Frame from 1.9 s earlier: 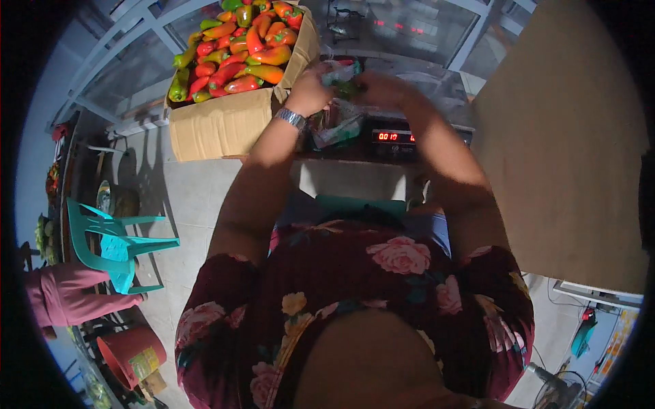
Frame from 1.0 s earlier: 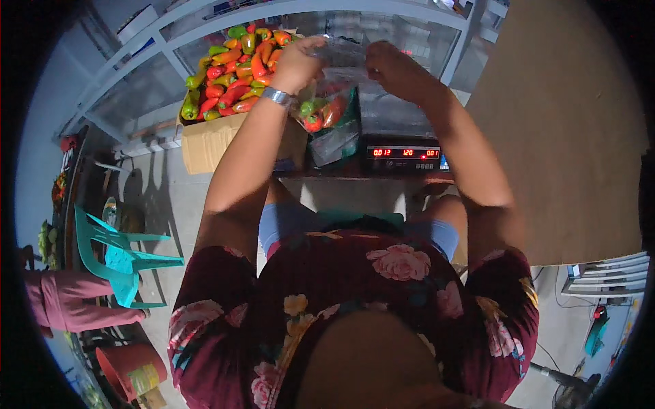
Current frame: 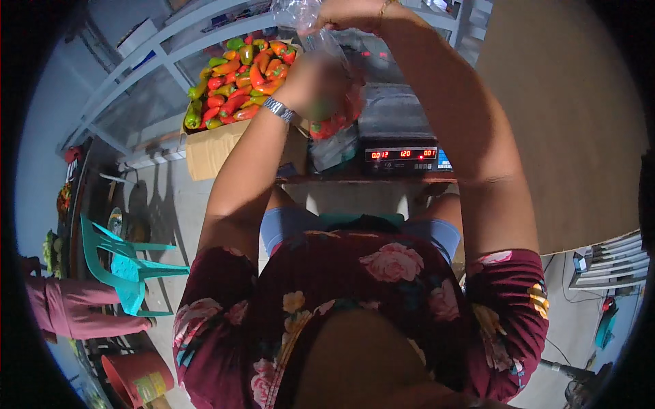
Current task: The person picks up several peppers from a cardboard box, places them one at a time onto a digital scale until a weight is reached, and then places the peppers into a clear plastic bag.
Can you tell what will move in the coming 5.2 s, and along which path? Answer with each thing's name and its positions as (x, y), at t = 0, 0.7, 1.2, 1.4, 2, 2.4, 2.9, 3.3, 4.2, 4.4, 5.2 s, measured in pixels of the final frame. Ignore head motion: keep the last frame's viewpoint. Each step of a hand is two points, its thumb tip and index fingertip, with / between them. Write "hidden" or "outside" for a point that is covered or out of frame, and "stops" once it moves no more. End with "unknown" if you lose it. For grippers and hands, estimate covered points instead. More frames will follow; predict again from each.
clear plastic bag of peppers: (332, 100) (307, 90) (318, 103) (333, 100) (379, 100) (390, 90) (387, 108) (374, 116) (361, 141) (359, 145) (388, 105)
left hand: (347, 92)/(357, 75) (308, 61)/(324, 63) (319, 76)/(321, 82) (325, 70)/(333, 70) (365, 71)/(372, 72) (361, 63)/(371, 61) (366, 83)/(373, 79) (360, 84)/(369, 83) (356, 122)/(355, 121) (354, 129)/(354, 129) (365, 106)/(367, 100)
right hand: (311, 28)/(312, 23) outside (376, 65)/(364, 55) (388, 71)/(379, 59) (383, 104)/(389, 86) (380, 117)/(397, 90) (383, 120)/(394, 92) (379, 130)/(396, 102) (387, 136)/(384, 121) (386, 124)/(386, 120) (374, 148)/(369, 146)

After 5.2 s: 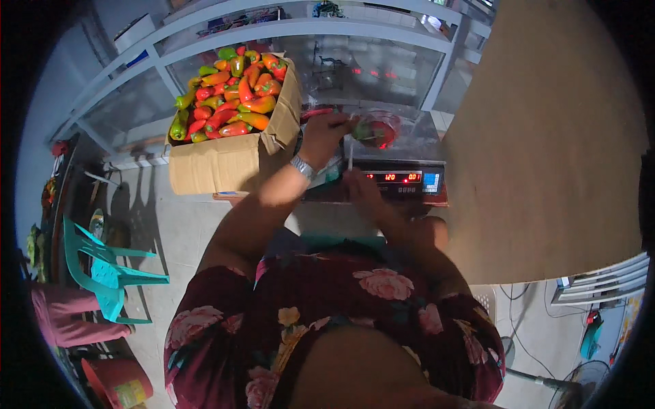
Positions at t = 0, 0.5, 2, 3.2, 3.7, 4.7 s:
clear plastic bag of peppers: (375, 131) (373, 122) (370, 176) (320, 187) (319, 191) (326, 187)
left hand: (352, 132)/(354, 125) (351, 123)/(354, 117) (355, 148)/(360, 137) (314, 177)/(317, 176) (313, 183)/(319, 180) (325, 180)/(319, 171)
right hand: (359, 173)/(353, 171) (362, 153)/(354, 159) (374, 128)/(366, 132) (315, 171)/(317, 173) (318, 181)/(320, 177) (330, 180)/(332, 176)

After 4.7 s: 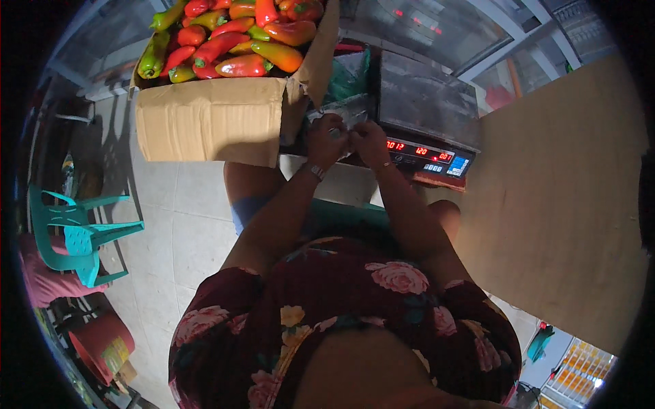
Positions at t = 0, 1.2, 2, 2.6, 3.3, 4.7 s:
clear plastic bag of peppers: (346, 143) (345, 142) (340, 144) (369, 150) (446, 132) (466, 168)
left hand: (346, 135)/(341, 123) (345, 137)/(341, 125) (341, 126)/(335, 124) (377, 116)/(377, 109) (456, 101)/(450, 85) (488, 138)/(497, 131)
right hand: (352, 135)/(354, 131) (350, 131)/(352, 127) (346, 129)/(349, 123) (375, 135)/(374, 126) (478, 81)/(475, 70) (520, 133)/(513, 129)

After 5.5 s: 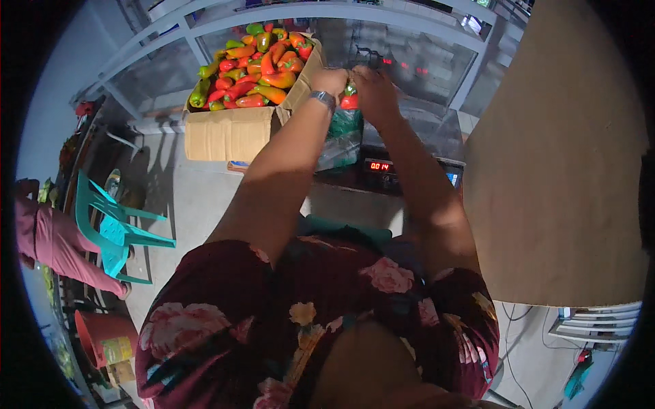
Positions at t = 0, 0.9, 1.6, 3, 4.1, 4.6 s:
clear plastic bag of peppers: (349, 96) (328, 165) (330, 164) (331, 169) (331, 176) (335, 165)
left hand: (345, 76)/(345, 80) (326, 159)/(323, 156) (325, 155)/(323, 151) (325, 154)/(323, 153) (328, 161)/(326, 159) (331, 150)/(327, 147)
right hand: (356, 84)/(354, 78) (329, 157)/(330, 158) (330, 152)/(331, 153) (331, 158)/(328, 153) (332, 160)/(333, 157) (335, 149)/(335, 139)

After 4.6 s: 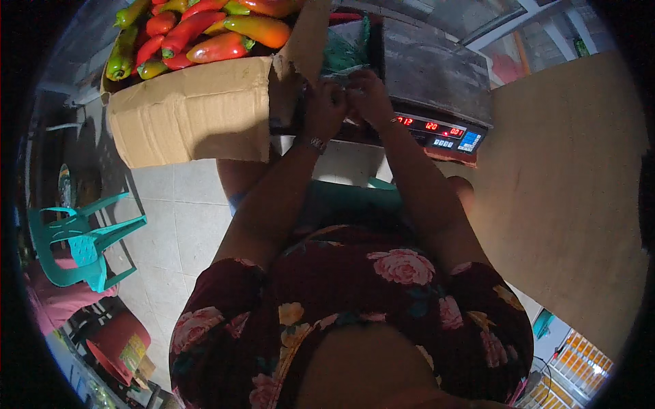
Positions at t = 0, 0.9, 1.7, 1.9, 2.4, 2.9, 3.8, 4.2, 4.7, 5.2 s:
clear plastic bag of peppers: (348, 115) (340, 114) (347, 120) (347, 119) (346, 123) (345, 122) (344, 131) (344, 127) (362, 115) (421, 134)
left hand: (343, 95)/(337, 90) (333, 101)/(331, 98) (335, 101)/(329, 96) (333, 102)/(329, 101) (335, 104)/(332, 99) (335, 108)/(332, 102) (335, 97)/(332, 94) (336, 99)/(335, 92) (358, 91)/(361, 82) (442, 88)/(452, 80)
right hand: (348, 92)/(349, 79) (343, 96)/(342, 93) (339, 100)/(341, 95) (338, 102)/(341, 99) (341, 101)/(341, 96) (345, 101)/(339, 98) (342, 105)/(341, 102) (343, 107)/(346, 105) (368, 93)/(369, 94) (431, 106)/(431, 103)

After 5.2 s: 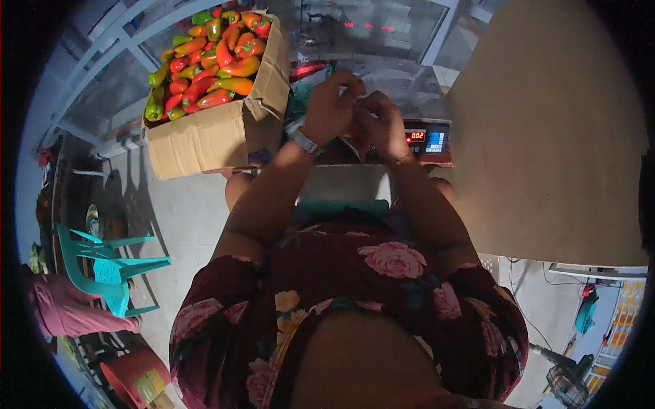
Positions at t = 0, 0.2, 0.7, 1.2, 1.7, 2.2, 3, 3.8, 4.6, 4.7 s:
clear plastic bag of peppers: (355, 131) (369, 106) (377, 107) (377, 109) (350, 118) (325, 124) (347, 131) (346, 142) (316, 88) (317, 93)
left hand: (354, 91)/(358, 83) (352, 84)/(348, 66) (383, 116)/(388, 111) (383, 123)/(371, 104) (365, 134)/(344, 112) (342, 135)/(319, 110) (347, 120)/(344, 117) (350, 127)/(352, 118) (305, 76)/(308, 77) (310, 77)/(314, 83)
right hand: (360, 110)/(361, 108) (400, 86)/(397, 82) (459, 106)/(457, 95) (429, 108)/(430, 107) (397, 90)/(395, 92) (361, 102)/(361, 101) (379, 91)/(380, 90) (386, 117)/(384, 115) (323, 84)/(321, 74) (327, 79)/(324, 71)

